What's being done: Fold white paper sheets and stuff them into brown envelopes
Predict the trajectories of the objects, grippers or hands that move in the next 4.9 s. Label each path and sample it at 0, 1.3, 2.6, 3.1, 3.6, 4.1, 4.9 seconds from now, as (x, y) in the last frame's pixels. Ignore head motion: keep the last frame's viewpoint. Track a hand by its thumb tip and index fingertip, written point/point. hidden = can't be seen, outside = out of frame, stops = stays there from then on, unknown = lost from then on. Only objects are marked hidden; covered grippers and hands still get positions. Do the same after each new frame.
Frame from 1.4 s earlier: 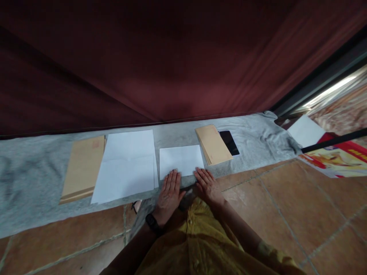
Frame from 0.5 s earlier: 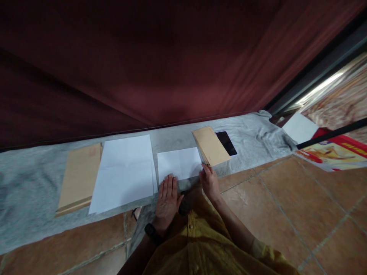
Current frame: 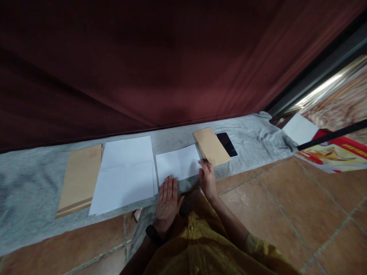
left hand: (181, 195)/(176, 180) (180, 195)/(177, 180) (151, 195)/(146, 184) (145, 195)/(147, 186) (154, 193)/(150, 186) (147, 191)/(147, 186) (155, 192)/(149, 190)
right hand: (202, 170)/(198, 162) (185, 188)/(181, 178) stops

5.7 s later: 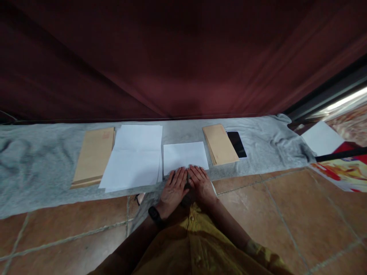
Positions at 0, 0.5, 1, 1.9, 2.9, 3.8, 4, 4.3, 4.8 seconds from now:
left hand: (187, 189)/(187, 173) (184, 188)/(184, 172) (181, 188)/(179, 172) (177, 188)/(180, 172) (176, 188)/(177, 172) (173, 182)/(175, 169) (175, 164)/(176, 153) (179, 150)/(178, 143) (178, 149)/(176, 148)
right hand: (191, 181)/(187, 170) (198, 180)/(195, 169) (204, 180)/(202, 169) (189, 184)/(186, 172) (197, 180)/(194, 169) (202, 181)/(200, 169) (196, 183)/(193, 171) stops

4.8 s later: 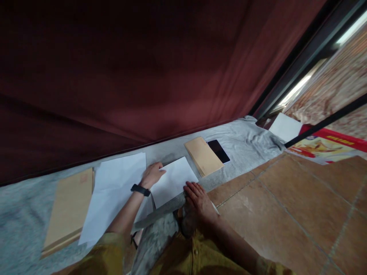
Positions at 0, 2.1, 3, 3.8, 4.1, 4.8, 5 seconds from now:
folded white paper sheet: (172, 181) (177, 189) (174, 178) stops
left hand: (164, 172)/(163, 171) (158, 211)/(156, 202) (163, 193)/(164, 196) (162, 193)/(162, 199) stops
right hand: (189, 199)/(184, 188) (193, 198)/(188, 185) (191, 182)/(190, 181) (190, 179)/(191, 181) (189, 179)/(191, 180) (190, 181)/(189, 174) (191, 182)/(189, 174)

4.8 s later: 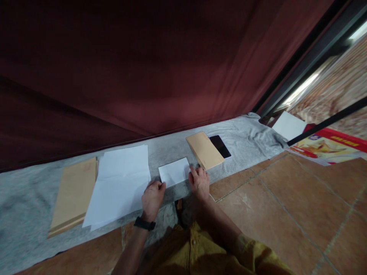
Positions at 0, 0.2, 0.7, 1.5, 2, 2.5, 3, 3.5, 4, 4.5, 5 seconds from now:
left hand: (163, 183)/(162, 190) (163, 183)/(163, 189) (164, 184)/(163, 189) (187, 195)/(184, 181) (182, 196)/(184, 182) (180, 198)/(182, 182) (174, 202)/(175, 186) (183, 198)/(184, 182) (181, 199)/(182, 185) (179, 199)/(172, 184) (179, 199)/(172, 185)
right hand: (191, 175)/(190, 168) (191, 175)/(190, 167) (191, 176)/(190, 168) (191, 175)/(191, 168) (182, 191)/(179, 179) (184, 192)/(182, 180) (190, 189)/(188, 178) (192, 187)/(187, 177) (177, 181)/(175, 173) (183, 178)/(181, 168) (183, 173)/(181, 165)

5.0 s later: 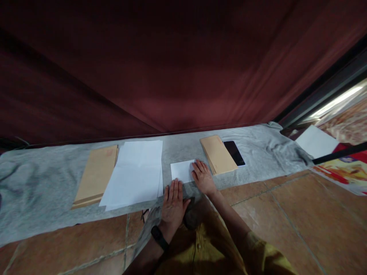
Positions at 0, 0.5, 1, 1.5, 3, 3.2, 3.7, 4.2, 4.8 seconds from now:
left hand: (187, 198)/(181, 182) (189, 198)/(184, 182) (191, 198)/(190, 181) (188, 199)/(186, 182) (186, 198)/(184, 182) (192, 198)/(193, 181) (192, 197)/(191, 181) (186, 198)/(180, 184) (176, 188)/(181, 182)
right hand: (193, 173)/(192, 164) (193, 179)/(193, 168) (195, 179)/(194, 169) (199, 178)/(196, 169) (198, 190)/(195, 180) (199, 190)/(195, 180) (199, 190)/(196, 180) (200, 188)/(197, 178) (195, 182)/(194, 174)

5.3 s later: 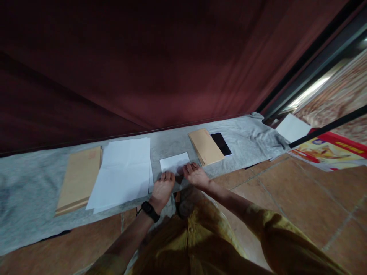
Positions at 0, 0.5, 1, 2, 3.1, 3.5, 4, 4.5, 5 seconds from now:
folded white paper sheet: (175, 163) (169, 155) (174, 159) (178, 163) stops
left hand: (169, 181)/(172, 178) (166, 171)/(163, 157) (172, 172)/(170, 172) (168, 168)/(167, 165) (179, 189)/(175, 175) (179, 190)/(173, 176) stops
right hand: (187, 174)/(184, 168) (184, 165)/(180, 162) (177, 169)/(177, 172) (181, 183)/(178, 173) (180, 182)/(177, 172) (188, 181)/(186, 170) (185, 180)/(183, 170) (165, 179)/(162, 171) (164, 171)/(162, 163)

